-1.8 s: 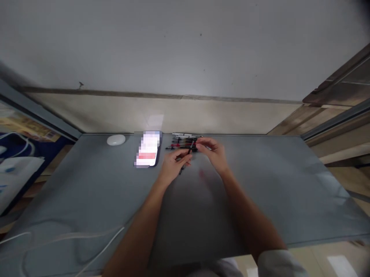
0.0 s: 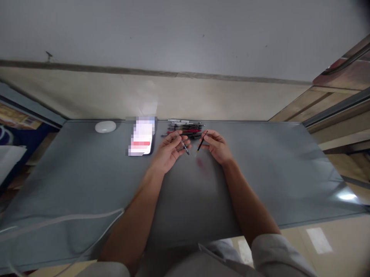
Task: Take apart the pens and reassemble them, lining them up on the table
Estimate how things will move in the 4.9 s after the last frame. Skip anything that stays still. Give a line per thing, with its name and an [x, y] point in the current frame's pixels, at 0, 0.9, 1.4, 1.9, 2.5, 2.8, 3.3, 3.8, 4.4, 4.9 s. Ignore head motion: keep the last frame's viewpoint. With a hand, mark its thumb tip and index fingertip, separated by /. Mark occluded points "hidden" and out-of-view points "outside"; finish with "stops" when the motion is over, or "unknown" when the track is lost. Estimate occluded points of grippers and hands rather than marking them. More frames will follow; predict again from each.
clear pen lower barrel with dark grip: [185, 148] [183, 145] [184, 146] [184, 145] [184, 147] [183, 147] [183, 144] [184, 140] [187, 144] [188, 144]
black ink refill: [201, 144] [204, 140] [202, 141] [202, 139] [202, 142] [202, 143] [206, 142] [205, 135] [205, 132] [199, 136]
left hand: [182, 138]/[181, 133] [185, 139]/[182, 131] [184, 138]/[182, 133] [184, 139]/[182, 133] [184, 138]/[181, 133] [184, 138]/[181, 132] [180, 137]/[179, 131] [190, 140]/[192, 134] [195, 145]/[200, 140] [196, 145]/[197, 139]
right hand: [206, 137]/[205, 134] [208, 134]/[209, 131] [207, 134]/[205, 130] [207, 134]/[206, 130] [206, 134]/[206, 131] [205, 136]/[204, 131] [210, 134]/[209, 128] [214, 129]/[215, 125] [215, 127]/[217, 125] [205, 132]/[208, 130]

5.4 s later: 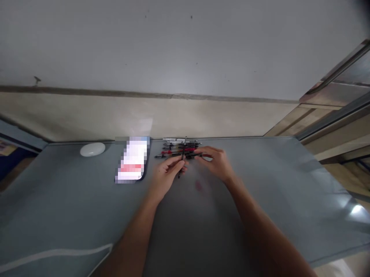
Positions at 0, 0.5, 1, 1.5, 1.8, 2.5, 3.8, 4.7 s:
clear pen lower barrel with dark grip: [181, 168] [177, 166] [176, 166] [178, 172] [178, 172] [177, 158] [176, 159] [179, 166]
black ink refill: [184, 148] [178, 147] [176, 146] [176, 149] [176, 149] [189, 150] [188, 153] hidden
gray pen upper barrel with clicker: [195, 156] [195, 156] [191, 156] [199, 163] [201, 164] [205, 149] [195, 148] [194, 151]
left hand: [185, 162]/[186, 157] [180, 160]/[181, 156] [178, 159]/[180, 155] [179, 161]/[179, 151] [179, 162]/[179, 152] [182, 162]/[187, 153] [185, 162]/[190, 162] [188, 162]/[189, 171]
right hand: [197, 157]/[193, 153] [195, 158]/[193, 160] [196, 159]/[189, 156] [200, 160]/[201, 155] [203, 162]/[203, 156] [209, 146]/[212, 143] [198, 147]/[202, 145] [200, 147]/[203, 145]

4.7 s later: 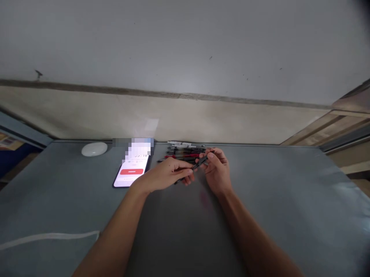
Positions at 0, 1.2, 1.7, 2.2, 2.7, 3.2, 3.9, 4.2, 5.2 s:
clear pen lower barrel with dark grip: [184, 175] [185, 173] [185, 177] [187, 171] [187, 171] [187, 175] [187, 174] [188, 168] [187, 177]

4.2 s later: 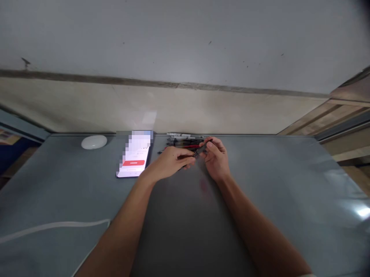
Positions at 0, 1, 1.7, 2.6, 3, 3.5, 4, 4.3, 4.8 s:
clear pen lower barrel with dark grip: [187, 158] [187, 166] [187, 169] [189, 165] [190, 171] [190, 168] [176, 147] [182, 160] [192, 157]
gray pen upper barrel with clicker: [202, 148] [202, 152] [202, 155] [203, 150] [204, 155] [204, 154] [194, 165] [207, 167] [213, 155]
left hand: [195, 159]/[194, 168] [197, 162]/[196, 169] [197, 164]/[195, 172] [195, 160]/[195, 168] [199, 165]/[198, 177] [197, 165]/[194, 172] [192, 160]/[190, 156] [196, 163]/[193, 163] [193, 167]/[194, 162]
right hand: [208, 144]/[210, 142] [206, 145]/[211, 144] [208, 146]/[211, 144] [208, 143]/[211, 142] [209, 147]/[211, 146] [210, 147]/[212, 145] [205, 171]/[203, 164] [209, 171]/[205, 166] [231, 155]/[225, 155]

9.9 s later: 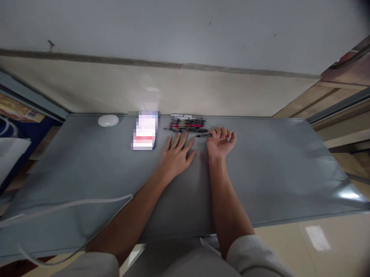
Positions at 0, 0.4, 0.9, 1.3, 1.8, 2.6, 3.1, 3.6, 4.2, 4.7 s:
clear pen lower barrel with dark grip: [203, 136] [202, 137] [202, 137] [201, 140] [205, 141] [197, 144] [214, 124] [210, 115] stops
gray pen upper barrel with clicker: [221, 135] [220, 135] [220, 135] [220, 138] [225, 139] hidden hidden hidden [227, 114] [227, 114]
right hand: [234, 132]/[228, 140] [234, 131]/[228, 140] [235, 131]/[227, 138] [238, 134]/[227, 139] [242, 135]/[230, 142] [207, 148]/[199, 144] [221, 126]/[216, 124] [220, 118]/[214, 115] [206, 143]/[202, 135] [199, 157]/[194, 144]

